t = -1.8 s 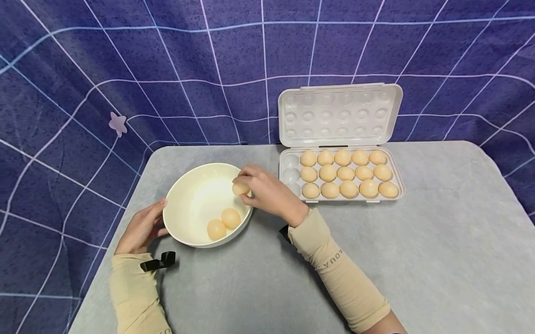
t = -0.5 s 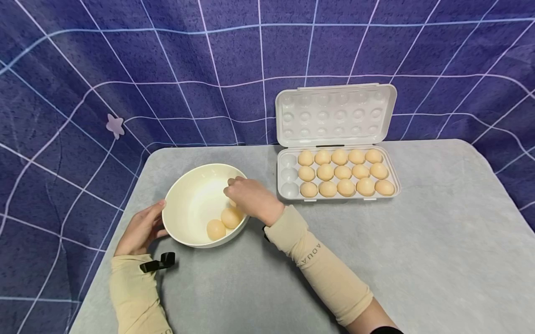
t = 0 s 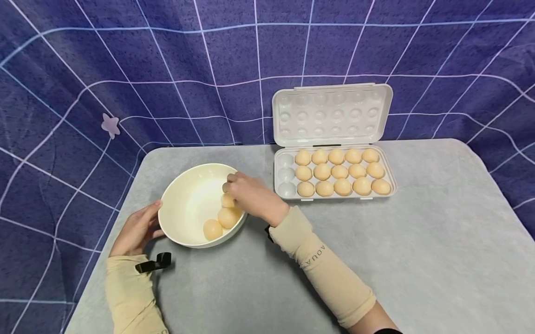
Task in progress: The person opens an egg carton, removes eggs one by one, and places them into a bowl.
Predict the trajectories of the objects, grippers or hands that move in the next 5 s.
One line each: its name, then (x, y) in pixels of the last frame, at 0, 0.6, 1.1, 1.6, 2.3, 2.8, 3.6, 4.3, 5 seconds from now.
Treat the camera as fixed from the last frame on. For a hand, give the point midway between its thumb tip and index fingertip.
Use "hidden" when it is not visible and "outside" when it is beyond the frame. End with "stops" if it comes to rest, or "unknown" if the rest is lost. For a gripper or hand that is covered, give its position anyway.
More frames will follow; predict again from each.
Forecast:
light brown egg: (230, 200) (213, 201) stops
light brown egg: (303, 173) (303, 173) (303, 172) (303, 171) (302, 172) (302, 171) (276, 169) (250, 172) (233, 189)
right hand: (227, 197) (249, 183) (273, 172) (288, 167) (295, 171) (294, 170) (268, 170) (243, 172) (224, 190)

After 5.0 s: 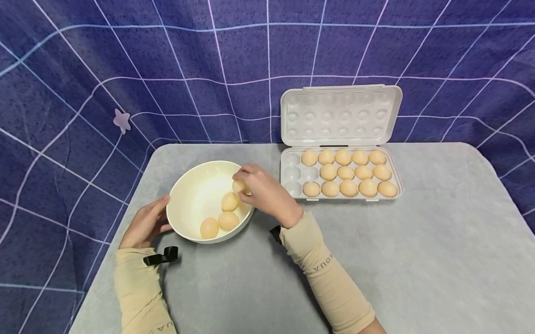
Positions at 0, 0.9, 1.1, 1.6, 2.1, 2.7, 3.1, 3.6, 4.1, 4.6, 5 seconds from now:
light brown egg: (240, 186) (235, 199) (234, 199) (236, 203) (231, 204) stops
right hand: (232, 187) (229, 200) (229, 202) (230, 203) (235, 189) (268, 173) (284, 162) (294, 160) (301, 160) stops

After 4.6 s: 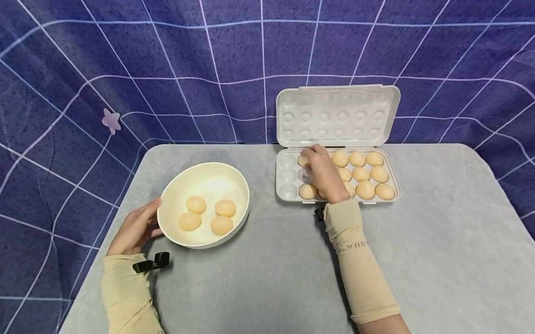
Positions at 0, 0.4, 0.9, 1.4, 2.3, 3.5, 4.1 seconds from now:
light brown egg: (304, 161) (304, 160) (303, 153) (287, 154) (260, 172) (236, 195) (233, 201)
right hand: (299, 160) (297, 159) (293, 152) (279, 154) (252, 174) (228, 195) (227, 201)

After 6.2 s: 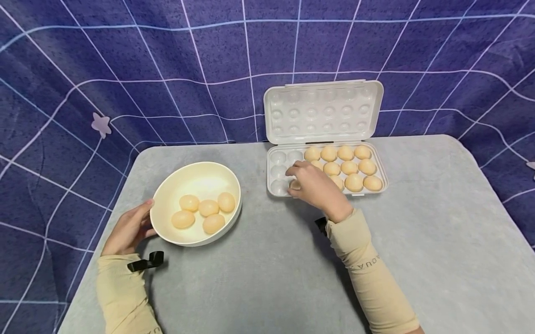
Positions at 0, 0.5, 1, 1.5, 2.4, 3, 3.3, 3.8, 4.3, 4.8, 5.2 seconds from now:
light brown egg: (296, 186) (296, 186) (296, 185) (295, 183) (251, 182) (231, 194) (226, 200) (221, 210) (220, 215) (218, 221) (220, 220)
right hand: (282, 183) (291, 188) (289, 188) (285, 185) (241, 183) (220, 195) (215, 201) (213, 212) stops

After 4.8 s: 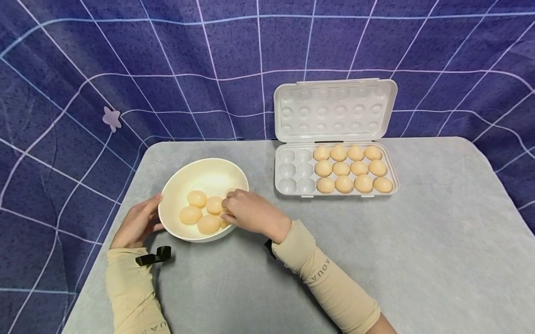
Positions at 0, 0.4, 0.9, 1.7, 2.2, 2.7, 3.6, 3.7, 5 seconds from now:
light brown egg: (324, 168) (324, 168) (324, 168) (324, 168) (324, 168) (324, 168) (322, 168) (322, 168) (308, 159)
right hand: (221, 217) (221, 212) (237, 196) (275, 175) (289, 168) (302, 164) (314, 164) (314, 164) (297, 156)

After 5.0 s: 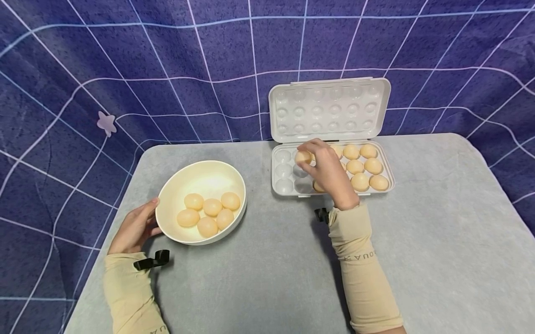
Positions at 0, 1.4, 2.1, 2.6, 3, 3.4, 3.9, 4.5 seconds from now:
light brown egg: (303, 159) (244, 165) (230, 179) (224, 184) (223, 187) stops
right hand: (292, 156) (233, 165) (219, 178) (215, 186) (216, 186) (216, 184) (222, 184) (253, 167)

